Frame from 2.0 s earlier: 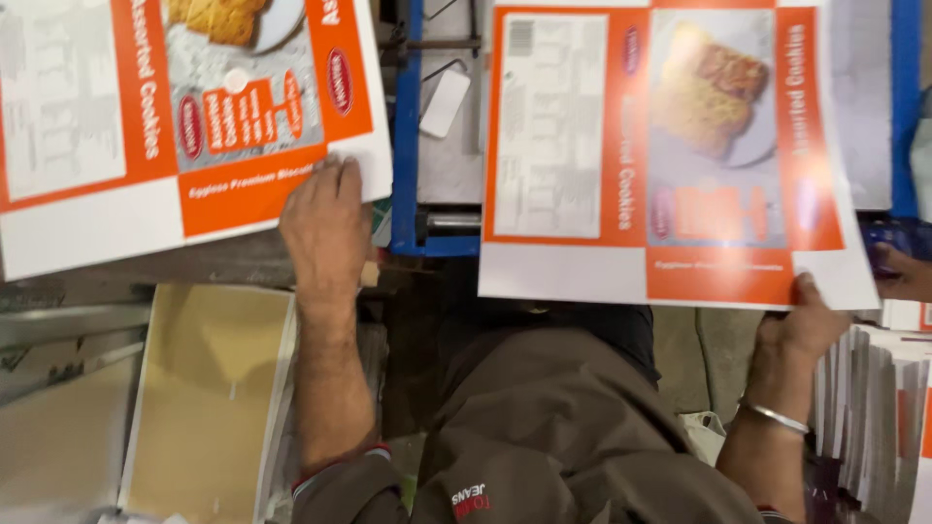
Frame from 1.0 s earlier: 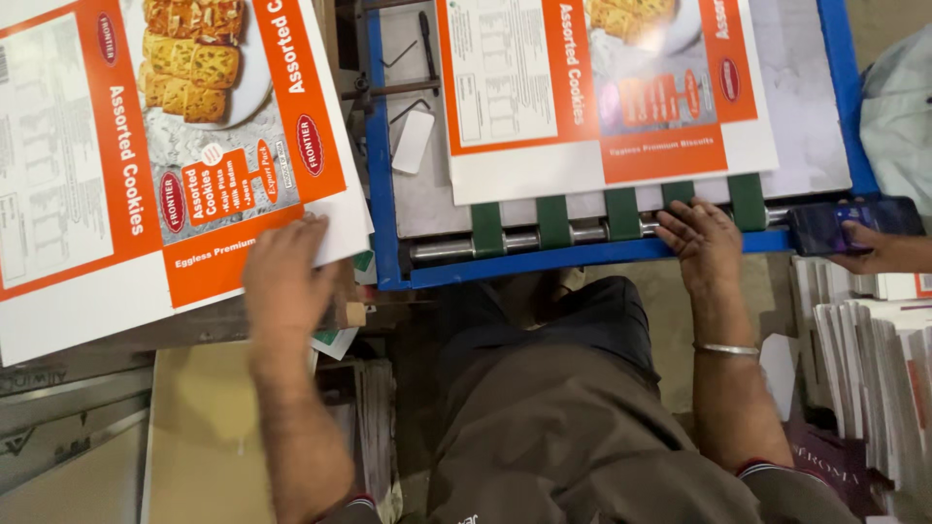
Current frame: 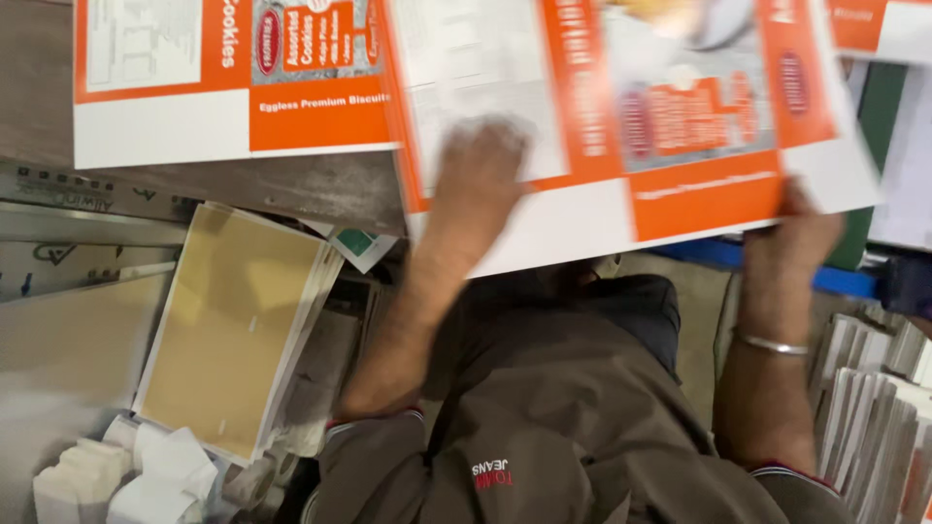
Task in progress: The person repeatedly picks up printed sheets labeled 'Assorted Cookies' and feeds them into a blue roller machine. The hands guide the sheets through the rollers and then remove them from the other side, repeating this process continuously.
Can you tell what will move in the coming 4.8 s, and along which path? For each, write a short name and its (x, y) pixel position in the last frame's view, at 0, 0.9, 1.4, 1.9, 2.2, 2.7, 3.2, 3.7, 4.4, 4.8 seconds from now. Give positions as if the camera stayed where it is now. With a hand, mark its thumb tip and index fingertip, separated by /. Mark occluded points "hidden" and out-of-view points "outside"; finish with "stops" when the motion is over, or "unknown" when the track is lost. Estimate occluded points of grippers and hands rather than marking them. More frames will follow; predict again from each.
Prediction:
printed cookie box sheet: (612, 102) (736, 112) (712, 89) (669, 78) (669, 78) hidden hidden hidden hidden hidden
printed cookie box sheet: (233, 65) (233, 65) (260, 74) (291, 135) (478, 121) (759, 65) (742, 93) (805, 35) outside outside
printed cookie box sheet: hidden hidden hidden (258, 20) (258, 20) (258, 20) (258, 20) (258, 20) (251, 3) (419, 59)
left hand: (533, 196)/(524, 141) (414, 132)/(427, 103) (405, 142)/(407, 108) (499, 131)/(505, 115) (579, 235)/(577, 175) (416, 123)/(408, 91) (436, 132)/(421, 90) (422, 154)/(419, 112) (354, 116)/(349, 92) (581, 225)/(586, 172)
right hand: (788, 178)/(813, 145) (862, 256)/(892, 239) (818, 195)/(803, 183) (679, 188)/(654, 173) (661, 175)/(658, 139) (894, 201)/(918, 183) (834, 286)/(859, 268) (856, 205)/(879, 190) (759, 215)/(747, 204) (626, 209)/(609, 179)

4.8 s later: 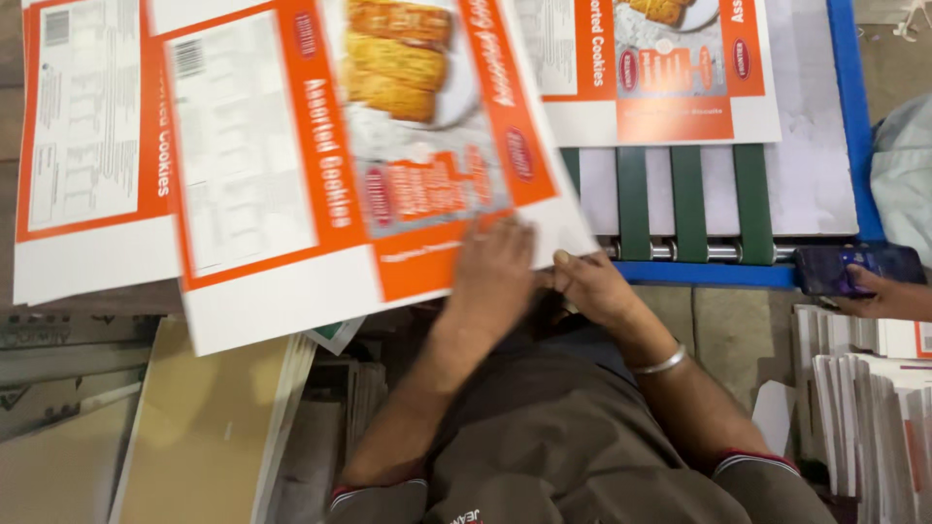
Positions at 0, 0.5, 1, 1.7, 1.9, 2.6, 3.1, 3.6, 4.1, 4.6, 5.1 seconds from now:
printed cookie box sheet: (357, 138) (598, 115) (654, 151) (644, 111) (640, 103) (649, 73) hidden hidden hidden hidden hidden
printed cookie box sheet: (95, 131) (95, 131) (95, 131) (95, 131) (95, 131) (357, 122) (592, 105) (626, 118) (650, 82) (641, 58) (641, 58)
printed cookie box sheet: hidden hidden hidden hidden hidden (215, 109) (215, 109) (215, 109) (215, 109) (215, 109) (312, 117)
left hand: (526, 268)/(520, 220) (405, 226)/(379, 183) (357, 213)/(352, 179) (347, 216)/(347, 186) (346, 221)/(342, 184) (511, 248)/(509, 204) (402, 201)/(374, 156) (349, 198)/(349, 177) (350, 204)/(355, 178) (357, 222)/(355, 184) (480, 233)/(481, 200)
right hand: (565, 247)/(547, 221) (768, 210)/(784, 184) (797, 275)/(818, 248) (772, 200)/(782, 184) (721, 212)/(711, 203) (555, 230)/(536, 209) (784, 202)/(799, 177) (792, 263)/(814, 237) (788, 226)/(806, 202) (717, 217)/(706, 207) (577, 235)/(557, 214)

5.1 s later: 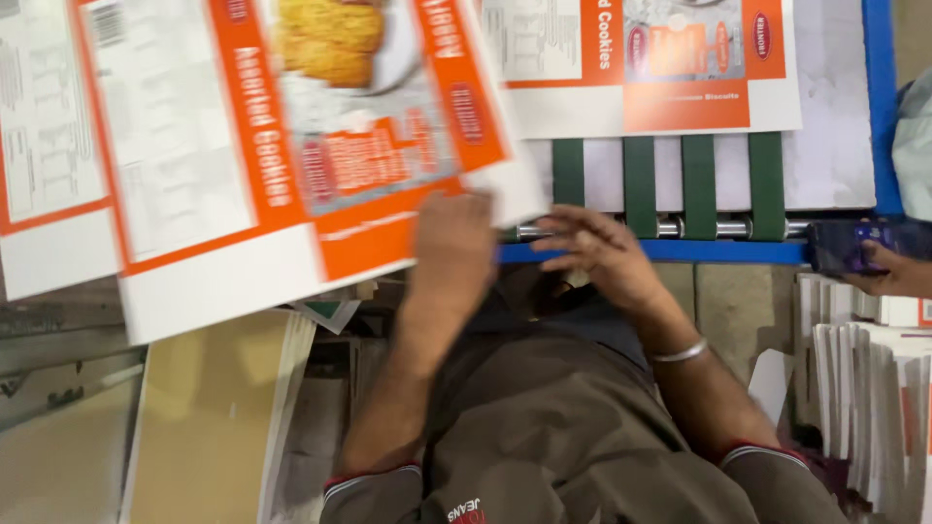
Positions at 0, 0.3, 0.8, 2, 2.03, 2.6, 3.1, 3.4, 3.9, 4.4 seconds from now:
printed cookie box sheet: (299, 116) (408, 128) (675, 81) (650, 47) (652, 33) outside outside outside hidden hidden
printed cookie box sheet: (51, 131) (51, 131) (51, 131) (51, 131) (51, 131) (171, 62) (383, 99) (547, 106) (648, 116) (648, 48)
left hand: (483, 232)/(484, 198) (528, 262)/(516, 218) (358, 177)/(348, 144) (356, 217)/(348, 179) (358, 217)/(348, 179) (289, 205)/(284, 172) (546, 263)/(538, 212) (429, 232)/(398, 185) (350, 190)/(346, 172) (354, 204)/(352, 180)
right hand: (587, 230)/(565, 207) (621, 201)/(618, 174) (836, 197)/(858, 176) (749, 178)/(743, 167) (742, 182)/(734, 171) (678, 215)/(663, 205) (571, 216)/(562, 190) (740, 185)/(758, 157) (786, 259)/(811, 233) (788, 171)/(803, 151)

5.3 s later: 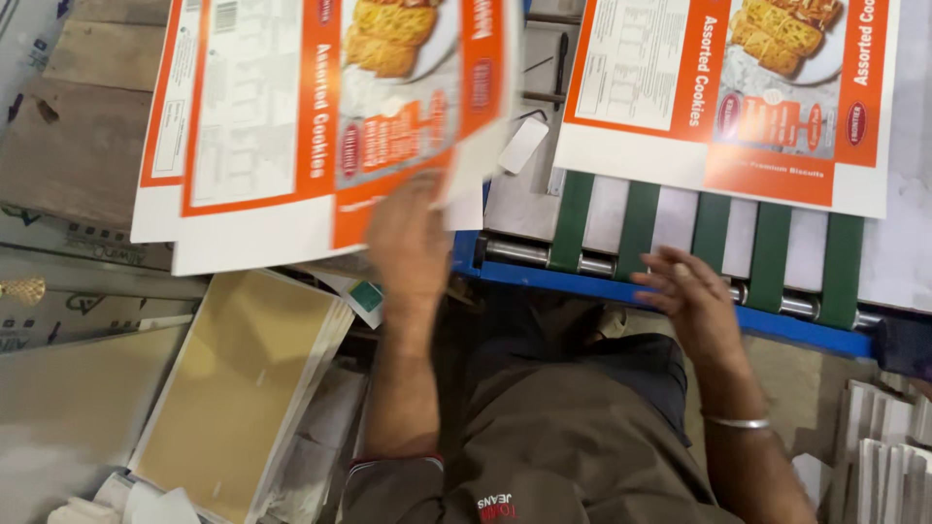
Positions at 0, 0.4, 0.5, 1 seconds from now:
printed cookie box sheet: (342, 102) (524, 150) (580, 141) (736, 182)
left hand: (437, 213)/(438, 182) (581, 296)/(573, 245) (540, 276)/(530, 228) (434, 197)/(437, 177)
right hand: (681, 269)/(662, 251) (686, 247)/(688, 221) (744, 250)/(756, 224) (851, 323)/(882, 302)

